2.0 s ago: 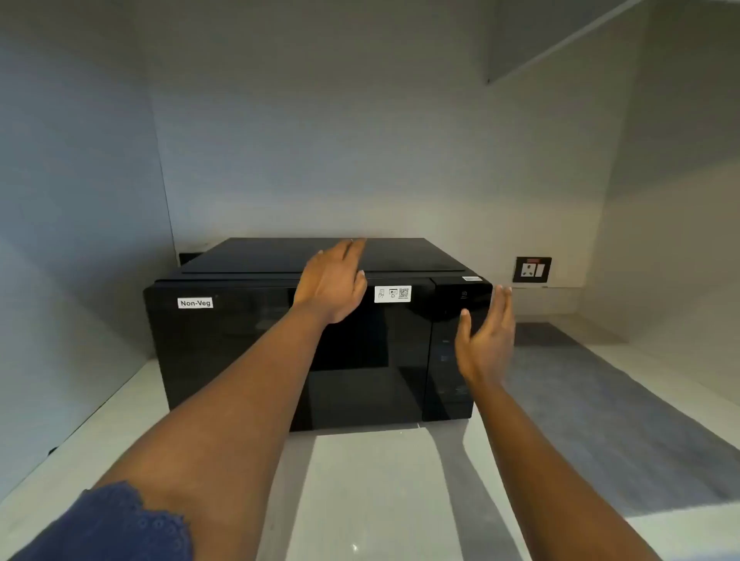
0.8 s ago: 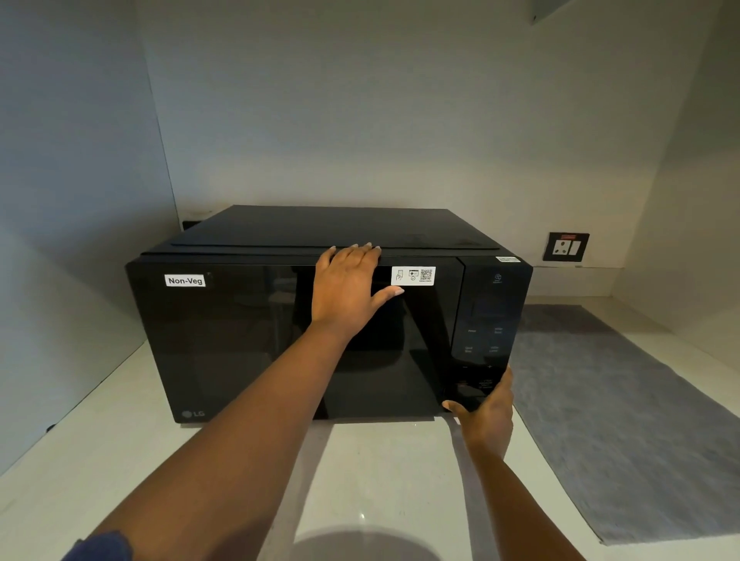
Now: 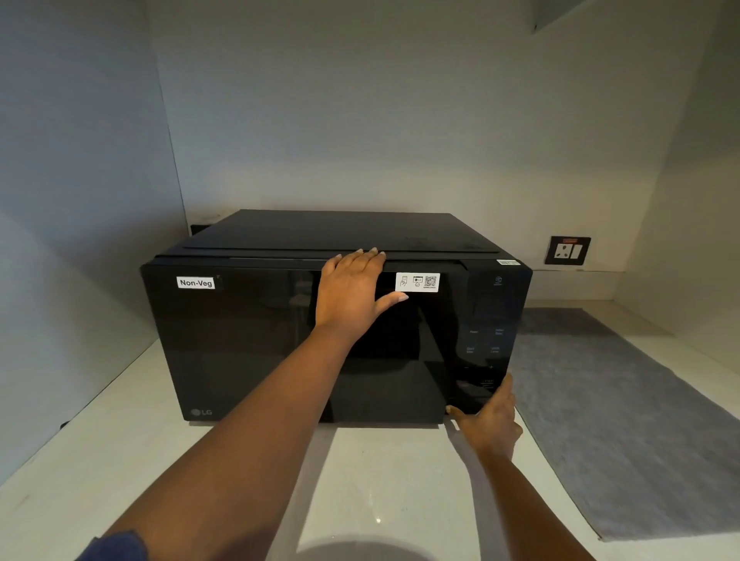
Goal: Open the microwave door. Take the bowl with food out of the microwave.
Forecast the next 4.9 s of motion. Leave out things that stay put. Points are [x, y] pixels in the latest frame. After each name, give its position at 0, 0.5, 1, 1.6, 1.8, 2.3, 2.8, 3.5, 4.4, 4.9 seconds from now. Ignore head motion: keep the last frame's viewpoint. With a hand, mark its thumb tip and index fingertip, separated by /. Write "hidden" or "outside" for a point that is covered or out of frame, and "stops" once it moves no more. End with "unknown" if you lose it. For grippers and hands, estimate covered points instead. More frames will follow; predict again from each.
black microwave door: [309, 346] [308, 351] [309, 364] [308, 421] [274, 450] [127, 547] [45, 560] [117, 401] stops
left hand: [405, 289]/[381, 245] [404, 295]/[383, 250] [383, 283]/[378, 264] [331, 267]/[335, 299] [288, 304]/[255, 321] [173, 354]/[145, 304] [98, 372]/[98, 311] [258, 327]/[259, 320] [284, 318]/[287, 318] [300, 326]/[308, 318]
right hand: [446, 405]/[502, 372] [458, 277]/[466, 248] [443, 295]/[441, 270] [430, 330]/[400, 329] [377, 373]/[344, 370] [118, 520]/[21, 532] outside [321, 383]/[304, 369] [348, 305]/[347, 314] [350, 323]/[350, 320]

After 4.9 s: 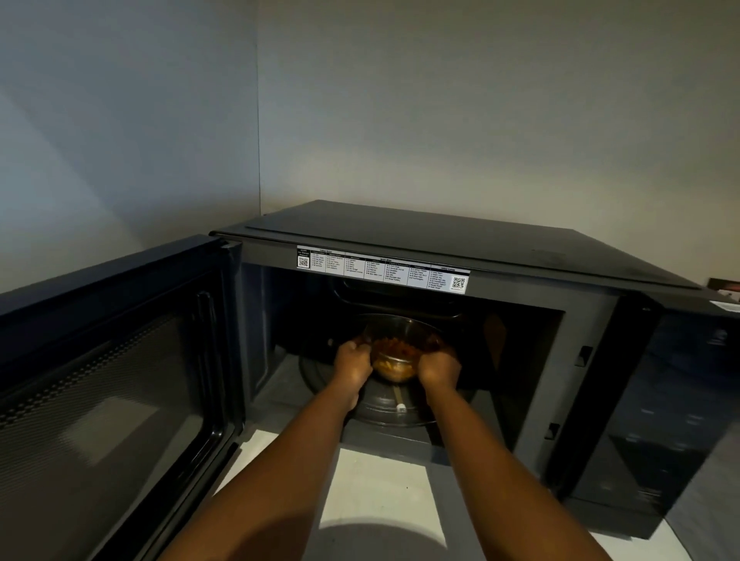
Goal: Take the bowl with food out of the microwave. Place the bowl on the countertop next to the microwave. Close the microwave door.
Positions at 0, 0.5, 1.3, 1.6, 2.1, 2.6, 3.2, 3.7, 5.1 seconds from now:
glass bowl with orange food: [397, 350] [410, 373] [700, 541] outside outside outside outside outside outside
left hand: [367, 344]/[376, 335] [370, 366]/[372, 357] [612, 524]/[558, 444] outside/[700, 470] outside outside outside outside outside
right hand: [429, 351]/[428, 346] [452, 363]/[445, 352] outside/[717, 472] outside outside outside outside outside [186, 343]/[130, 288]

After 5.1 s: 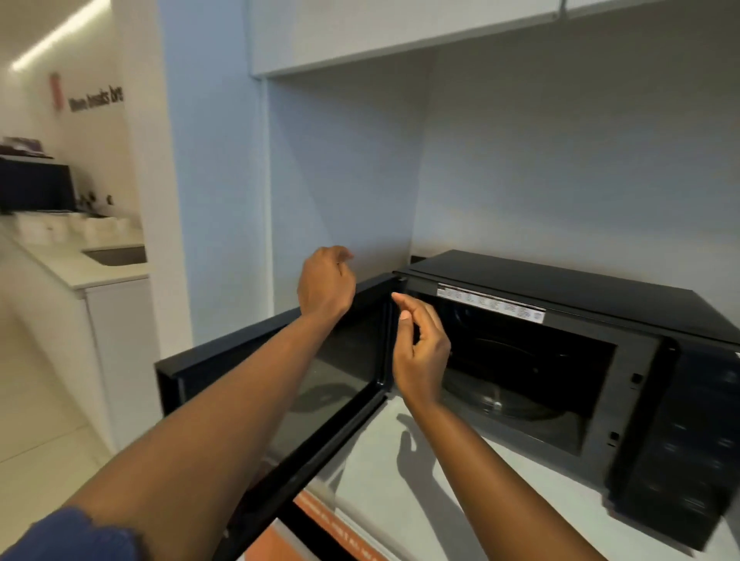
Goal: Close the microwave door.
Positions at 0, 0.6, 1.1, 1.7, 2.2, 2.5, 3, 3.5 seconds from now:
black microwave door: [301, 391] [292, 394] [361, 404] [470, 398] [477, 377] [475, 365] [473, 364] [481, 364]
left hand: [332, 262]/[347, 252] [305, 293]/[329, 301] [371, 302]/[374, 309] [467, 306]/[461, 306] [531, 312]/[523, 302] [552, 336]/[537, 283] [547, 346]/[534, 287] [548, 342]/[534, 292]
right hand: [407, 311]/[393, 294] [299, 313]/[281, 314] [367, 317]/[358, 328] [518, 367]/[510, 346] [574, 348]/[565, 324] [572, 352]/[578, 299] [560, 360]/[589, 302] [563, 357]/[590, 304]

